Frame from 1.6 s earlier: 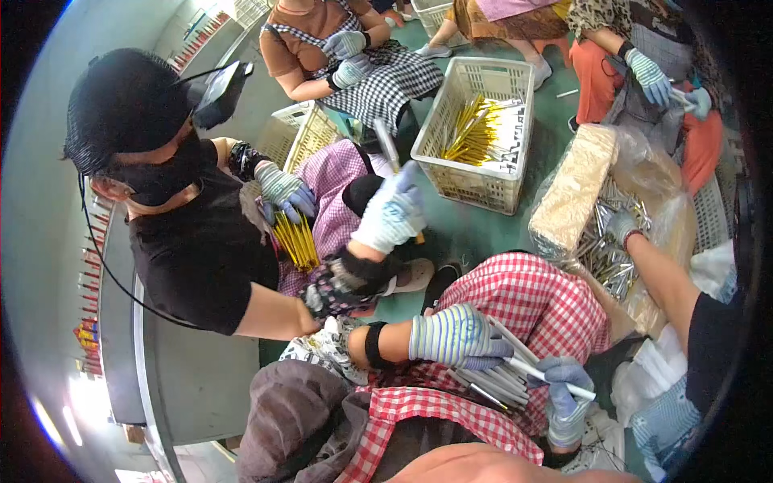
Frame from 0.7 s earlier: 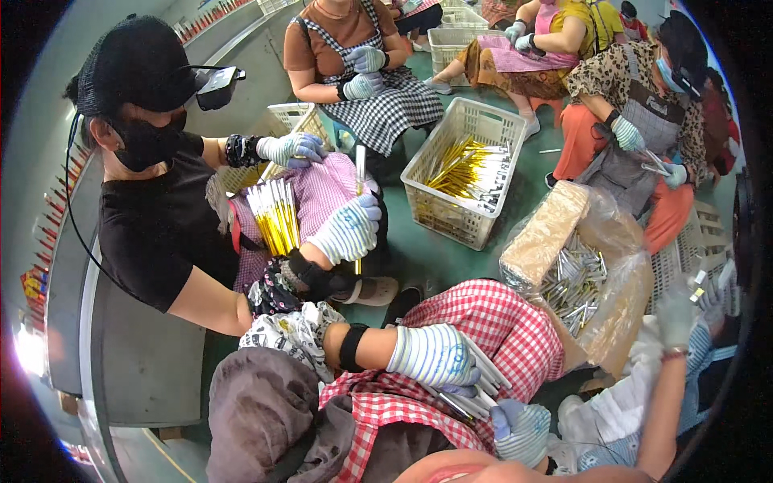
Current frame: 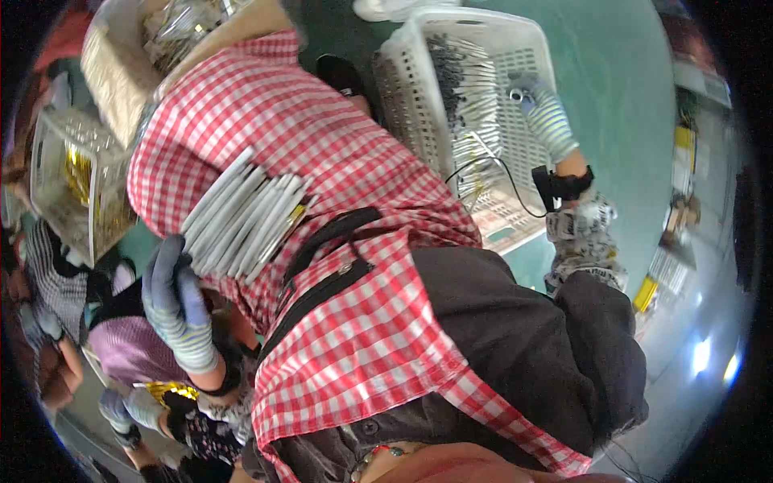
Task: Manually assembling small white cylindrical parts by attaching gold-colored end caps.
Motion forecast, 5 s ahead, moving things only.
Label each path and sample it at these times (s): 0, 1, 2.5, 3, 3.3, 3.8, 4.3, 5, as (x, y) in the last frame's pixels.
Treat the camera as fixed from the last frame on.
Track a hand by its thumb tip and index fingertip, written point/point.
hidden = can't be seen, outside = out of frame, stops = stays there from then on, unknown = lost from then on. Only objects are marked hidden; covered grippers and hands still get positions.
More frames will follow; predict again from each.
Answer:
left hand: (179, 271)/(171, 242) (230, 281)/(210, 259) (128, 297)/(91, 275) (241, 249)/(227, 217) (240, 261)/(236, 234) (238, 271)/(248, 254) (235, 266)/(243, 248) (252, 257)/(230, 231)

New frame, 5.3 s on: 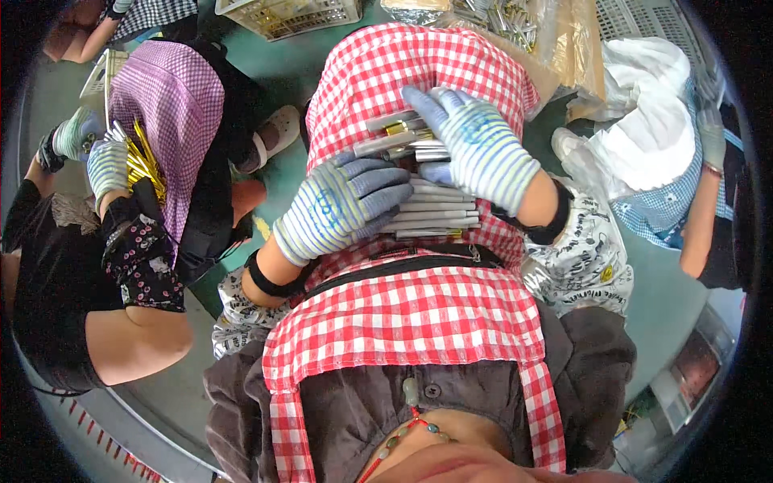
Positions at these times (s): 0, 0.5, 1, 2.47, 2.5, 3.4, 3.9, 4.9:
handful of silver and gold caps: (405, 133) (433, 130) stops
silver cap with gold end: hidden (361, 129) (355, 113) hidden hidden hidden hidden hidden
left hand: (393, 214)/(408, 189) (358, 144)/(364, 113) (331, 143)/(337, 114) (369, 191)/(371, 160) (368, 191)/(371, 160) (461, 384)/(497, 357) (397, 253)/(426, 212) (349, 77)/(363, 59)
right hand: (428, 163)/(410, 87) (491, 167)/(488, 143) (452, 202)/(440, 177) (470, 199)/(474, 183) (469, 199)/(473, 184) (589, 255)/(593, 245) (519, 259)/(518, 255) (543, 262)/(543, 256)

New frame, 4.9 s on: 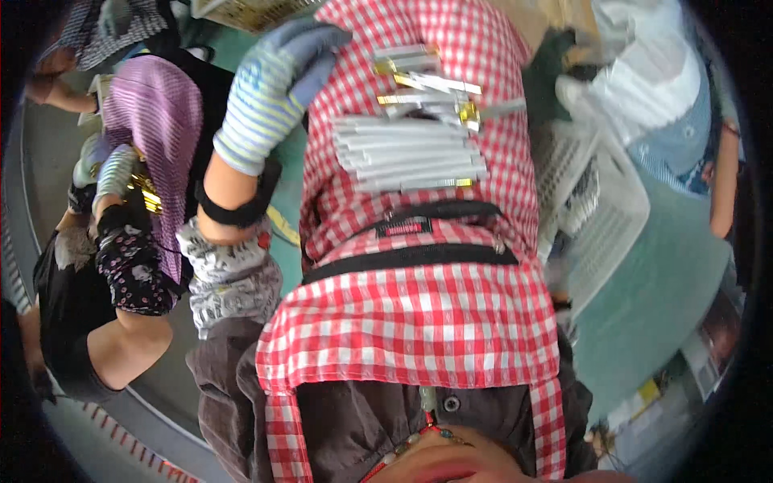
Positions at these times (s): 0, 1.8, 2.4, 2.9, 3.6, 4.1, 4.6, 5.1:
silver cap with gold end: hidden (353, 152) (413, 167) hidden hidden hidden hidden hidden
white cylindrical tube: hidden (421, 157) (454, 172) hidden hidden hidden hidden hidden
silver cap with gold end: hidden (417, 78) (417, 78) (417, 78) (417, 78) (386, 77) (338, 78) (259, 89)
left hand: (332, 59)/(344, 39) (342, 181)/(347, 133) (384, 185)/(415, 144) (371, 123)/(400, 96) (389, 88)/(398, 62) (349, 92)/(348, 76) (338, 85)/(349, 63) (266, 111)/(265, 87)
right hand: (568, 236)/(567, 230) (467, 173)/(456, 146) (469, 184)/(460, 172) (581, 235)/(581, 226) (554, 229)/(561, 224) (420, 145)/(407, 128) (414, 165)/(414, 150) (466, 146)/(455, 111)

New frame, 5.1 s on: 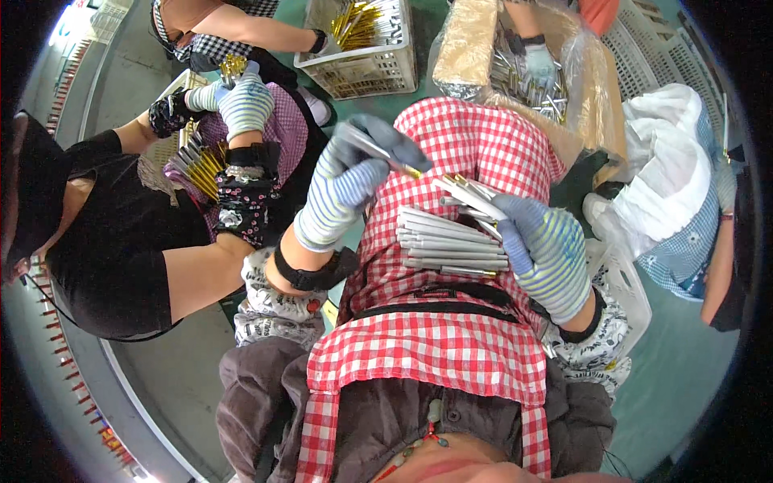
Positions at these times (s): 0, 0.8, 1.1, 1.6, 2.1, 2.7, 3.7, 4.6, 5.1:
silver cap with gold end: (379, 151) (403, 151) (397, 146) hidden hidden hidden hidden hidden hidden
silver cap with gold end: hidden hidden hidden hidden hidden hidden (391, 198) (427, 199) (434, 211)
white cylindrical tube: hidden hidden hidden hidden hidden hidden hidden (510, 221) (532, 218)
left hand: (383, 168)/(388, 152) (395, 156)/(410, 138) (447, 190)/(456, 180) (407, 192)/(419, 168) (422, 227)/(438, 212) (474, 198)/(490, 187) (402, 210)/(416, 193) (428, 220)/(441, 190) (434, 230)/(455, 194)
right hand: (502, 226)/(499, 200) (494, 221)/(491, 207) (490, 207)/(469, 218) (603, 322)/(603, 313) (551, 342)/(552, 339) (579, 269)/(582, 257) (464, 251)/(466, 231) (515, 219)/(522, 205) (524, 224)/(535, 208)

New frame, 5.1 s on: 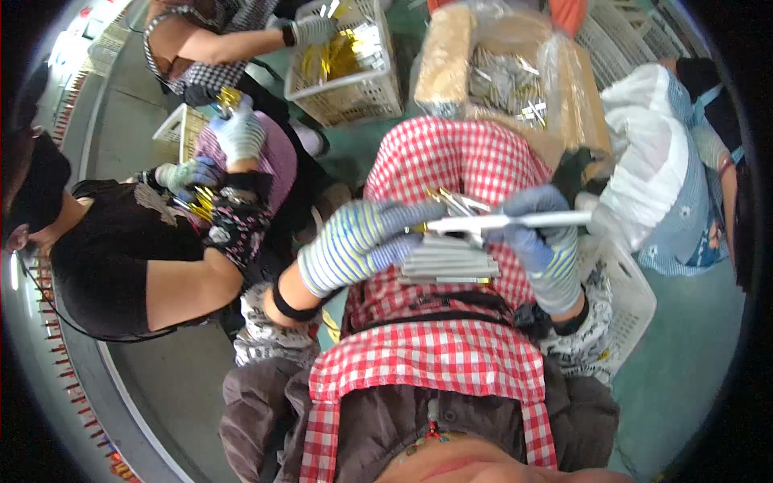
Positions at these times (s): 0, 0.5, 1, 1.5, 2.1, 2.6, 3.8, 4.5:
silver cap with gold end: (414, 227) (417, 255) (418, 279) hidden hidden hidden hidden hidden
white cylindrical tube: (510, 221) (487, 248) (459, 282) hidden hidden hidden hidden hidden
silver cap with gold end: hidden hidden hidden hidden hidden hidden (451, 272) (411, 260)
left hand: (416, 245)/(434, 208) (415, 264)/(426, 241) (418, 295)/(428, 268) (433, 277)/(446, 253) (427, 211)/(447, 198) (459, 224)/(456, 220) (426, 285)/(429, 269) (383, 277)/(408, 241)
right hand: (502, 228)/(512, 211) (516, 262)/(510, 242) (480, 295)/(494, 285) (489, 284)/(489, 280) (578, 355)/(580, 351) (565, 350)/(567, 347) (490, 251)/(488, 239) (443, 265)/(445, 253)

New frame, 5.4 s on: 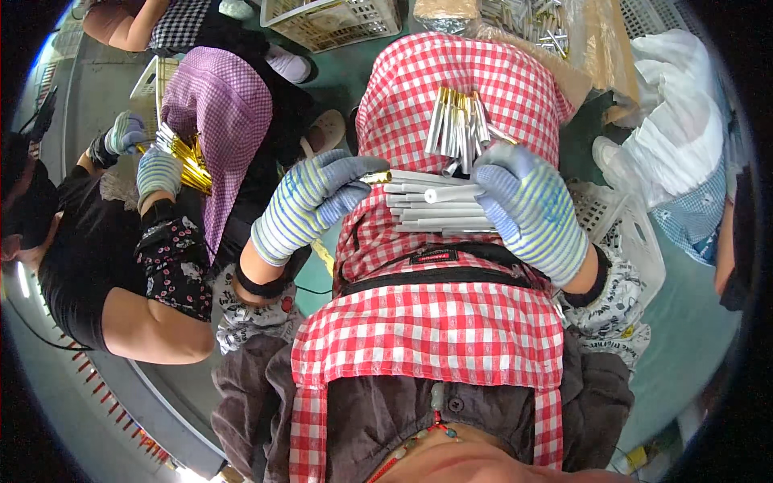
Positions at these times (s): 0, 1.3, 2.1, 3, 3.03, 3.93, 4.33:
silver cap with gold end: (372, 178) (436, 205) (473, 223) hidden hidden hidden hidden
white cylindrical tube: (457, 194) (493, 212) (496, 232) hidden hidden hidden hidden
silver cap with gold end: hidden hidden hidden hidden hidden (380, 128) (393, 184)
left hand: (366, 198)/(380, 164) (423, 218)/(434, 187) (445, 216)/(476, 202) (415, 126)/(437, 99) (409, 124)/(432, 97) (375, 143)/(384, 110) (384, 199)/(400, 170)
right hand: (480, 198)/(476, 175) (530, 235)/(533, 203) (516, 242)/(512, 234) (549, 313)/(550, 312) (548, 313)/(549, 311) (463, 210)/(463, 189) (489, 213)/(489, 192)

